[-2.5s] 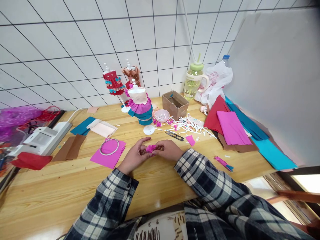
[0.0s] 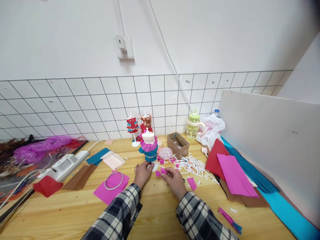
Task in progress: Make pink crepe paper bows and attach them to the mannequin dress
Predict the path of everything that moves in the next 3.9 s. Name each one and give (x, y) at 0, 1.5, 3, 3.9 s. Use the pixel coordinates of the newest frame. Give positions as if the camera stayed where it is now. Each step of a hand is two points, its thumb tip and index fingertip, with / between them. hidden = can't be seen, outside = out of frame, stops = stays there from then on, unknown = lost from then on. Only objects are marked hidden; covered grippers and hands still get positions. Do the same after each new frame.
pink crepe paper bow: (161, 172) (166, 146) (169, 150) (154, 160)
mannequin with pink and teal dress: (149, 147) (156, 160) (158, 162) (143, 173)
left hand: (154, 164)/(153, 165) (150, 185)/(151, 190) (152, 187)/(152, 192) (131, 183)/(132, 164)
right hand: (160, 174)/(161, 173) (166, 148)/(170, 148) (165, 150)/(166, 143) (151, 162)/(154, 144)

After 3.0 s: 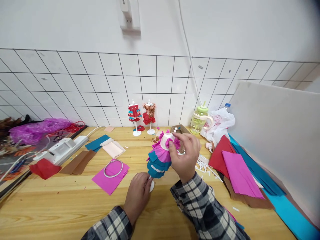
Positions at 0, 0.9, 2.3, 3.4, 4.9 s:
pink crepe paper bow: (173, 142) (156, 151) (149, 167) (140, 166) (153, 132)
mannequin with pink and teal dress: (161, 155) (145, 166) (143, 182) (138, 180) (152, 142)
pink crepe paper sheet: (111, 177) (111, 177) (111, 177) (111, 177) (137, 193)
thin white tape roll: (114, 168) (114, 168) (114, 168) hidden (132, 166)
left hand: (152, 178)/(152, 183) (131, 175)/(133, 155) (147, 171)/(145, 156) (139, 169)/(136, 151) (129, 169)/(129, 173)
right hand: (172, 143)/(173, 135) (154, 154)/(158, 136) (149, 166)/(149, 166) (141, 202)/(141, 192) (147, 179)/(151, 172)

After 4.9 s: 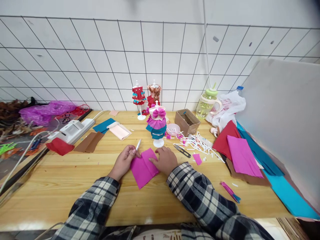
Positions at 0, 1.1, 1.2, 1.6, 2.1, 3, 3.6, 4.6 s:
pink crepe paper sheet: (145, 168) (148, 167) (148, 164) (150, 165) (152, 164) (153, 162) stops
thin white tape roll: (138, 147) (122, 149) stops
black thread snips: (182, 151) (177, 147) (179, 146) (176, 148) (175, 151) (172, 155) stops
left hand: (135, 149)/(136, 152) (146, 156)/(149, 148) (147, 160)/(148, 146) (148, 163)/(150, 148) (149, 162)/(152, 150) (149, 162)/(149, 141) (149, 160)/(145, 137) (150, 161)/(147, 138)
right hand: (152, 158)/(156, 153) (176, 152)/(177, 148) (179, 152)/(180, 147) (176, 152)/(175, 151) (173, 147)/(175, 159) (169, 150)/(174, 164) (171, 150)/(175, 164) (172, 149)/(177, 162)

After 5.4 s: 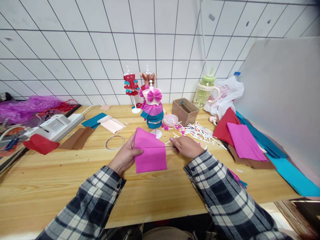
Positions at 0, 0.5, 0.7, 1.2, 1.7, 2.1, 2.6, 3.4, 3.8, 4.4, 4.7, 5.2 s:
left hand: (146, 152)/(141, 128) (147, 152)/(140, 128) (147, 153)/(141, 128) (151, 151)/(153, 145) stops
right hand: (170, 138)/(177, 153) (169, 139)/(175, 151) (166, 141)/(172, 152) (165, 141)/(170, 153) (166, 141)/(172, 153) (166, 140)/(173, 152) (166, 141)/(173, 151) (168, 141)/(174, 150) (169, 141)/(175, 149) (168, 141)/(175, 149) (168, 142)/(174, 150) (165, 142)/(171, 150)

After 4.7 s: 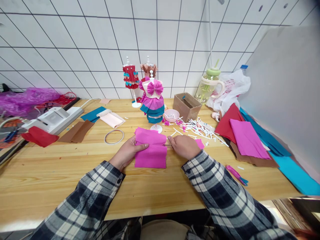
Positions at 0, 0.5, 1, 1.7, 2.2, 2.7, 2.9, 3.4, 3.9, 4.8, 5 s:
left hand: (150, 145)/(151, 138) (150, 145)/(151, 138) (150, 145)/(151, 138) (148, 141)/(152, 138) (149, 141)/(153, 139) (154, 147)/(152, 145) (155, 147)/(150, 147) stops
right hand: (168, 137)/(174, 145) (165, 137)/(171, 145) (166, 135)/(171, 146) (165, 135)/(172, 144) (165, 135)/(171, 143) (163, 136)/(169, 143) stops

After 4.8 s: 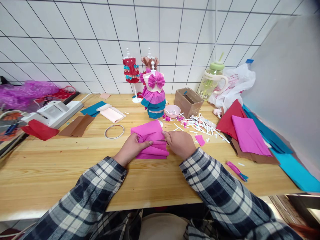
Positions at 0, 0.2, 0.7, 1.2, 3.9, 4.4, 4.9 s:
left hand: (157, 142)/(153, 139) (157, 142)/(152, 141) (157, 143)/(149, 144) (158, 143)/(155, 135) (159, 144)/(151, 132) unknown
right hand: (163, 133)/(169, 140) (163, 133)/(168, 140) (161, 134)/(168, 140) (160, 135)/(166, 141) (159, 135)/(165, 140) (159, 135)/(164, 141) (158, 136)/(163, 142)

